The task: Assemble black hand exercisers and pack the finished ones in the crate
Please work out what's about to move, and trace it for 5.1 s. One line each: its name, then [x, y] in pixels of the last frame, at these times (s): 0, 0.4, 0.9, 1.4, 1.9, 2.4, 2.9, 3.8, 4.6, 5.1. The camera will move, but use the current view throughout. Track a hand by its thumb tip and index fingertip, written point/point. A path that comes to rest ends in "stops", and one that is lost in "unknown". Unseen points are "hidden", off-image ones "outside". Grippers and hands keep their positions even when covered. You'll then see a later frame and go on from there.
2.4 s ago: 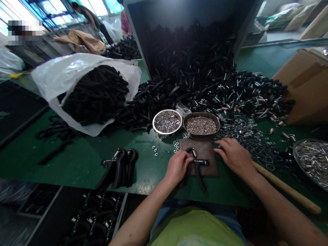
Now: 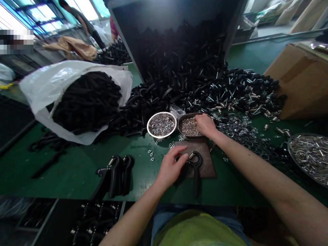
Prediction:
black hand exerciser: [191, 168] [190, 168] [190, 168] [189, 170] [193, 169] [194, 167] [194, 167] [190, 169] [110, 170] [107, 172]
wooden-handled hammer: hidden hidden hidden [253, 169] [253, 169] [252, 167] [250, 190] [246, 209] [248, 177] [248, 164]
left hand: [186, 154]/[188, 147] [188, 123]/[190, 124] [190, 127]/[191, 126] [177, 164]/[174, 165] [191, 165]/[189, 164] [194, 165]/[191, 162] [194, 165]/[190, 161] [184, 177]/[184, 174] [101, 175]/[100, 179] [149, 124]/[149, 121]
right hand: [196, 122]/[196, 122] [195, 124]/[196, 126] [199, 134]/[200, 131] [194, 152]/[194, 153] [192, 154]/[193, 153] [236, 159]/[239, 153] [235, 169]/[227, 152] [226, 188]/[214, 170] unknown

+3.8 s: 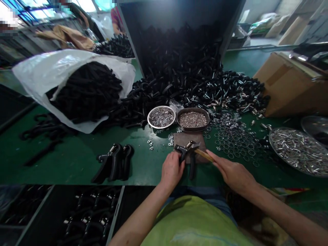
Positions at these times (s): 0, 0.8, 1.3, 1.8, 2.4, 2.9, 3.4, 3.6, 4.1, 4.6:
black hand exerciser: [187, 156] [110, 155] stops
wooden-handled hammer: [233, 174] [236, 155] [237, 146] [254, 148] [248, 151] stops
black exerciser handle: hidden hidden hidden [168, 89] [160, 128] [149, 147] [152, 146] [152, 150] [171, 158] [186, 169]
steel coil spring: hidden hidden hidden hidden [217, 104] [221, 118] [202, 148] [199, 152] [190, 154] [196, 151]
small metal washer: hidden hidden hidden hidden hidden hidden hidden [151, 141] [186, 157] hidden
left hand: [182, 161]/[182, 158] [106, 156]/[104, 160] [152, 112]/[152, 110] [177, 86]/[175, 82] [157, 121]/[161, 118] [149, 148]/[150, 147] [151, 149]/[151, 146] [163, 150]/[161, 147] [186, 161]/[184, 158] [197, 161]/[193, 161]

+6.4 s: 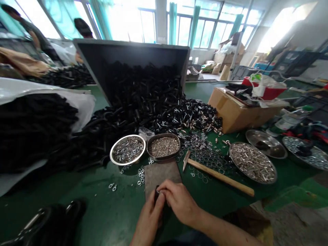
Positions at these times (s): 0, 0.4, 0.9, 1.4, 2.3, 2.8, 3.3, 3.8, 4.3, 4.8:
black exerciser handle: hidden [152, 202] [146, 204] [148, 208] [141, 211] [139, 208] [139, 204] [150, 191] [154, 190] [154, 189]
steel coil spring: hidden [158, 180] [149, 177] [141, 183] [134, 185] [131, 182] [133, 181] [151, 176] [157, 175] [157, 175]
adjusting screw with black knob: hidden hidden [175, 129] [154, 187] [145, 195] [146, 193] [145, 193] [153, 188] [156, 190] [155, 190]
right hand: [162, 191]/[156, 195] [182, 131]/[180, 132] [177, 132]/[174, 130] [160, 187]/[152, 187] [155, 199]/[143, 200] [147, 194]/[144, 188] [145, 193]/[145, 186] [149, 174]/[153, 178] [126, 146]/[126, 147] [114, 155]/[115, 156]

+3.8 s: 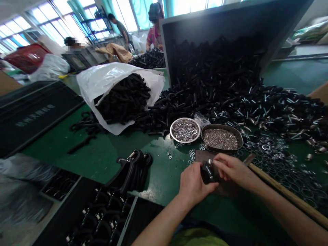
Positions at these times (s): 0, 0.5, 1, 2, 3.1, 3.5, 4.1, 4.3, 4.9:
right hand: [211, 161]/[211, 165] [185, 127]/[184, 128] [176, 132]/[175, 132] [178, 127]/[178, 129] [175, 134]/[173, 135] [180, 128]/[180, 128] [190, 129]/[186, 124] [194, 132]/[188, 129] [215, 164]/[206, 160]

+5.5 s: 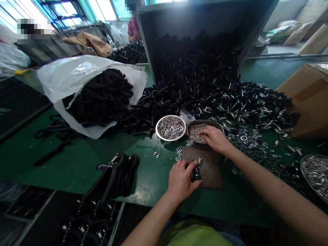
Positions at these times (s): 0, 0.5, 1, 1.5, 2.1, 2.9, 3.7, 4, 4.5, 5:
wooden-handled hammer: [273, 187] [273, 187] [273, 187] [273, 187] [273, 187] [248, 207] [257, 207] [273, 214] [276, 196] [284, 203]
black exerciser handle: [195, 173] [194, 172] [183, 173] [187, 178] [192, 176] [191, 174] [192, 173] [192, 173] [190, 170] [187, 170]
steel coil spring: [200, 161] [199, 161] [184, 153] [192, 157] [198, 165] [197, 164] [198, 163] [198, 163] [193, 160] [184, 155]
adjusting screw with black knob: [197, 175] [197, 174] [180, 160] [186, 165] [194, 177] [194, 177] [195, 176] [195, 176] [194, 173] [194, 166]
left hand: [200, 182]/[197, 162] [201, 182]/[196, 162] [176, 157]/[185, 159] [183, 162]/[190, 163] [197, 186]/[195, 166] [198, 186]/[191, 168] [198, 185]/[191, 168] [198, 185]/[191, 168] [199, 181]/[187, 165] [191, 170]/[188, 168]
right hand: [201, 138]/[198, 138] [200, 132]/[199, 132] [197, 159]/[197, 158] [195, 166]/[197, 166] [210, 167]/[205, 162] [222, 181]/[213, 176] [234, 188]/[224, 183] [238, 182]/[226, 169] [237, 172]/[237, 163] [199, 165]/[198, 173]

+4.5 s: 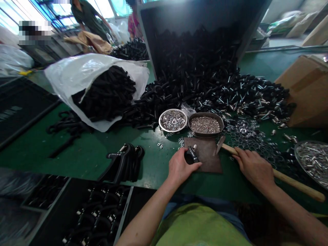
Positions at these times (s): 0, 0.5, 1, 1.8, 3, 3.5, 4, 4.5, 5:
black exerciser handle: [192, 156] [189, 154] [199, 153] [210, 169] [213, 184] [203, 177] [204, 183] [209, 183] [205, 168]
steel coil spring: [195, 147] [187, 141] [196, 139] [206, 146] [206, 153] [198, 152] [200, 154] [201, 159] [197, 149]
adjusting screw with black knob: [196, 158] [196, 150] [205, 151] hidden [206, 166] [203, 161] [201, 169] [200, 161] [199, 155]
black hooked exerciser handle: hidden hidden hidden [149, 98] [192, 161] [187, 158] [188, 164] [193, 166] [190, 164]
left hand: [200, 164]/[189, 152] [193, 152]/[190, 152] [199, 147]/[196, 150] [153, 102]/[151, 96] [215, 172]/[199, 155] [205, 167]/[184, 140] [206, 174]/[188, 146] [208, 177]/[197, 151] [165, 123]/[166, 124]
right hand: [236, 157]/[236, 149] [200, 149]/[200, 157] [205, 143]/[200, 147] [204, 153]/[202, 156] [209, 161]/[204, 163] [207, 162]/[202, 158] [196, 158]/[199, 164] [198, 158]/[199, 160] [197, 147]/[201, 150]

